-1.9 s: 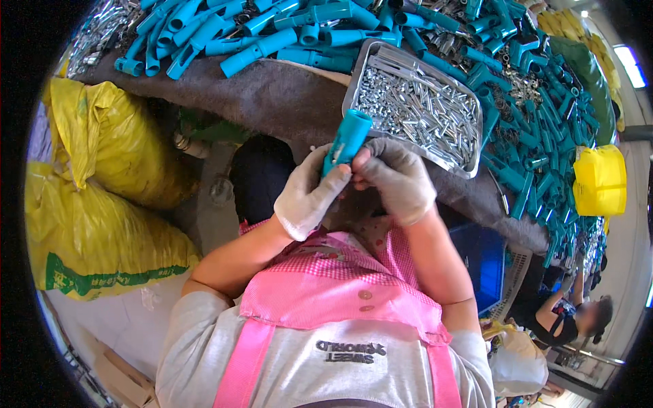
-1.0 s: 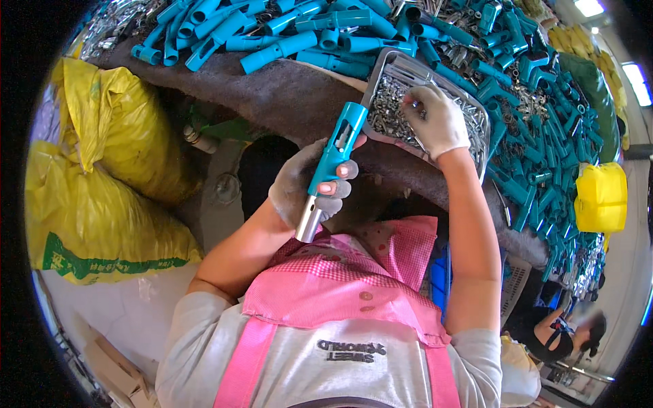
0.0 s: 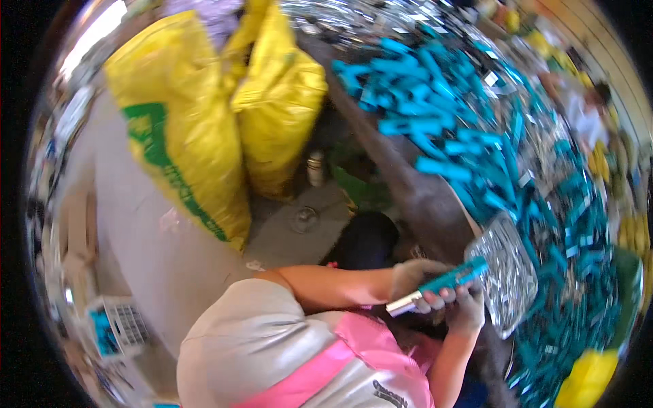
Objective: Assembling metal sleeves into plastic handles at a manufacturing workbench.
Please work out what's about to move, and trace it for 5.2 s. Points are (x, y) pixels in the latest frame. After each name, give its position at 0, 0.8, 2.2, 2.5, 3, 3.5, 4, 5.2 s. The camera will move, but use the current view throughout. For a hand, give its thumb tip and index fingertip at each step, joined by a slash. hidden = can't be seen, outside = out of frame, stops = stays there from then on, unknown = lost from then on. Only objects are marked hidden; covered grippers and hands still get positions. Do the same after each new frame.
teal plastic tube with metal sleeve: (441, 285) (444, 273) (450, 254) (449, 258) (461, 263) (461, 296) (457, 302) (418, 202)
black grip sleeve: hidden hidden (521, 218) (518, 212) (531, 271) (511, 296) (488, 319) (456, 202)
left hand: (450, 269)/(463, 289) (450, 263)/(456, 273) (449, 261)/(449, 253) (447, 266)/(445, 260) (452, 274)/(455, 263) (449, 306)/(457, 288) (447, 312)/(459, 294) (297, 41)/(282, 25)
right hand: (457, 290)/(459, 283) (400, 307)/(396, 302) (523, 231)/(535, 209) (510, 213)/(523, 217) (547, 271)/(535, 255) (462, 332)/(481, 306) (480, 329)/(504, 314) (457, 207)/(441, 190)

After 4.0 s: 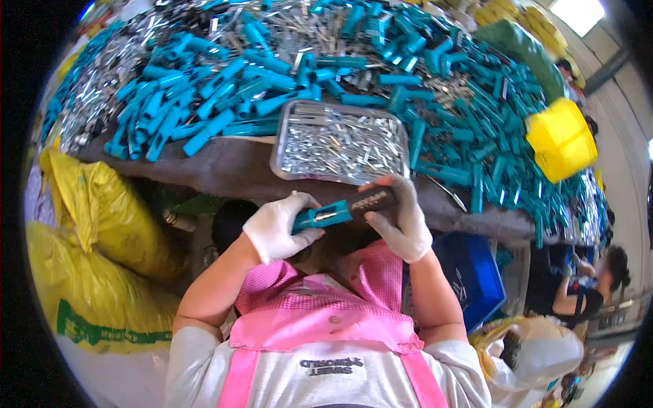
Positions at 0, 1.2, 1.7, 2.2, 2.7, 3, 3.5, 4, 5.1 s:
teal plastic tube with metal sleeve: (320, 216) (224, 176) (239, 180) (229, 191) (240, 194) (226, 197) (224, 199) stops
black grip sleeve: (370, 201) (244, 147) (247, 145) (240, 153) (252, 157) (236, 160) (234, 162) (230, 165) (229, 168)
left hand: (320, 234)/(315, 209) (76, 167)/(63, 168) (81, 172)/(82, 168) (105, 189)/(106, 189) (101, 185)/(102, 185) (97, 191)/(98, 190) (92, 191)/(94, 188) (100, 194)/(97, 190) (92, 192)/(91, 194)
right hand: (372, 216)/(380, 183) (244, 150)/(232, 150) (250, 151)/(245, 144) (239, 164)/(242, 154) (250, 172)/(237, 177) (233, 170)/(240, 156) (230, 171)/(238, 159) (225, 174)/(232, 160) (225, 176)/(232, 163)

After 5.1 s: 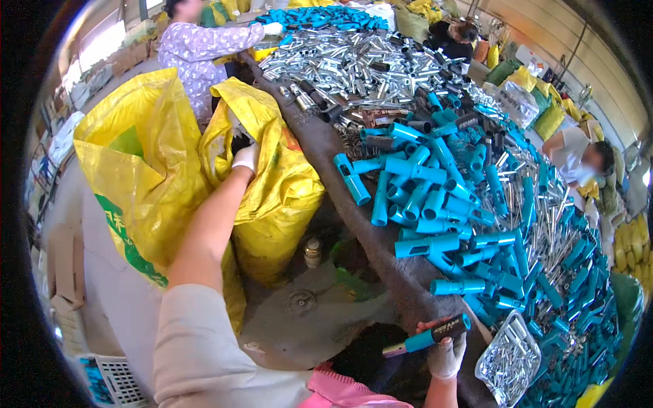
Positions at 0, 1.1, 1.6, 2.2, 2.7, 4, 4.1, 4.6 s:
teal plastic tube with metal sleeve: (417, 343) (422, 360) outside outside (491, 398) (472, 388) (469, 388) (474, 385)
black grip sleeve: (449, 328) (455, 336) outside (525, 405) (509, 390) (486, 383) stops
bunch of dark coil springs: hidden (448, 168) (547, 364) (544, 374) stops
single coil spring: hidden hidden hidden hidden hidden (555, 366) (546, 372) (516, 380)
left hand: (262, 148)/(258, 144) (449, 122)/(459, 140) (566, 357)/(558, 338) outside/(520, 395) outside/(503, 387) (481, 401)/(484, 380) (481, 400)/(485, 379) (480, 397)/(490, 376)
right hand: (449, 341)/(447, 320) (450, 346)/(440, 330) outside outside/(524, 400) (544, 377)/(551, 373) (565, 366)/(571, 358) (558, 371)/(561, 364) (543, 372)/(542, 350)

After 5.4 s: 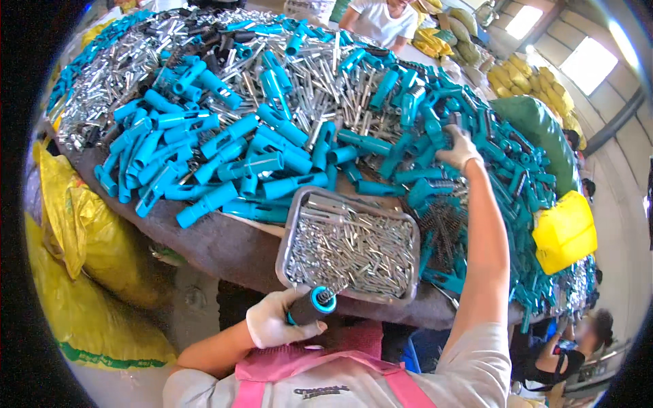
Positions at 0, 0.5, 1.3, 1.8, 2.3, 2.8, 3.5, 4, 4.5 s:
teal plastic tube with metal sleeve: (296, 315) (288, 322) (269, 356) (279, 380) (271, 344) (266, 354) (280, 353) (256, 307) (267, 251)
black grip sleeve: (310, 307) (297, 303) (288, 350) (307, 379) (295, 338) (285, 347) (315, 355) (301, 335) (299, 302)
single coil spring: (335, 289) (308, 276) (324, 341) hidden hidden hidden hidden hidden hidden
teal pistol-grip handle: (453, 124) (454, 202) (388, 361) (350, 378) (349, 367) (351, 372) (378, 384) (333, 383) (334, 343)
left hand: (324, 332)/(322, 306) (319, 328)/(315, 303) (291, 366)/(289, 345) (299, 397)/(309, 386) (288, 355)/(290, 336) (294, 359)/(293, 341) (304, 364)/(311, 345) (278, 292)/(299, 308) (286, 246)/(284, 249)
right hand: (440, 157)/(447, 130) (456, 204)/(461, 180) (382, 373)/(387, 350) (356, 378)/(343, 375) (381, 367)/(365, 337) (402, 355)/(378, 331) (419, 384)/(426, 332) (355, 332)/(305, 349) (314, 349)/(313, 306)

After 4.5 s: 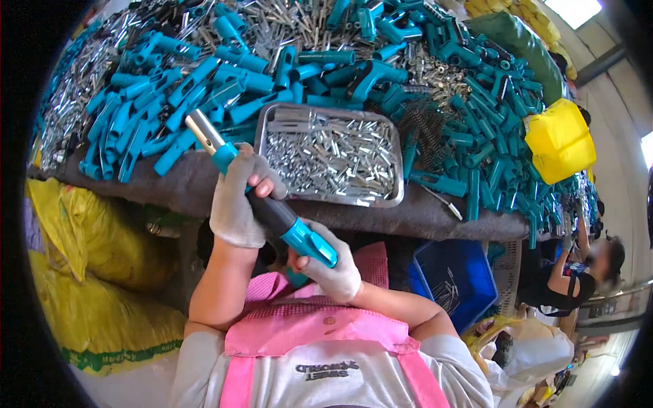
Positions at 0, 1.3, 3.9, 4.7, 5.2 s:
teal plastic tube with metal sleeve: (229, 161) (303, 251) (280, 275) (274, 288) (186, 293)
black grip sleeve: (271, 211) hidden (218, 278) (239, 310) (212, 316)
teal pistol-grip handle: (311, 246) (225, 273) (173, 279) (207, 324) (229, 343)
left hand: (246, 151)/(246, 156) (314, 259)/(323, 244) (284, 282)/(283, 265) (286, 295)/(278, 279) (165, 289)/(177, 279)
right hand: (296, 263)/(294, 221) (367, 232)/(345, 222) (329, 281)/(316, 255) (323, 250)/(307, 254) (237, 336)/(209, 287)

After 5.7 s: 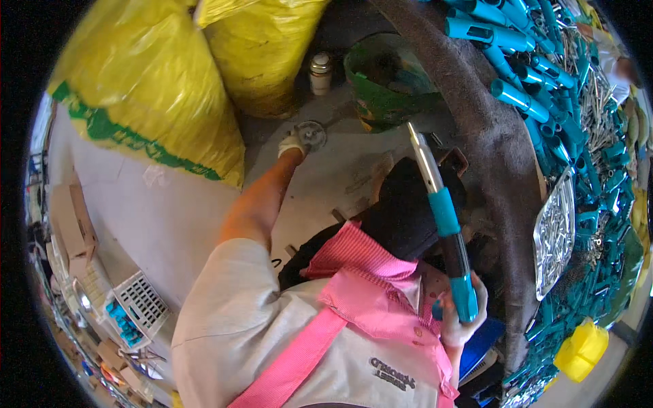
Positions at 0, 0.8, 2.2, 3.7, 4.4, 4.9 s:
teal plastic tube with metal sleeve: (442, 207) (367, 184) hidden hidden (375, 199) (431, 379)
black grip sleeve: (454, 254) (384, 206) hidden hidden (401, 214) (424, 402)
teal pistol-grip handle: (461, 300) (407, 237) (358, 192) hidden (440, 246) outside
round metal disc: (309, 136) (330, 165) (330, 165) (330, 165) hidden hidden
left hand: (310, 145)/(293, 128) (347, 191)/(348, 187) (355, 182)/(360, 180) (361, 158)/(354, 164) (379, 211)/(390, 193) (451, 331)/(470, 329)
right hand: (446, 297)/(475, 275) (398, 246)/(411, 219) (347, 197)/(357, 183) (365, 197)/(368, 195) (432, 274)/(433, 266) outside

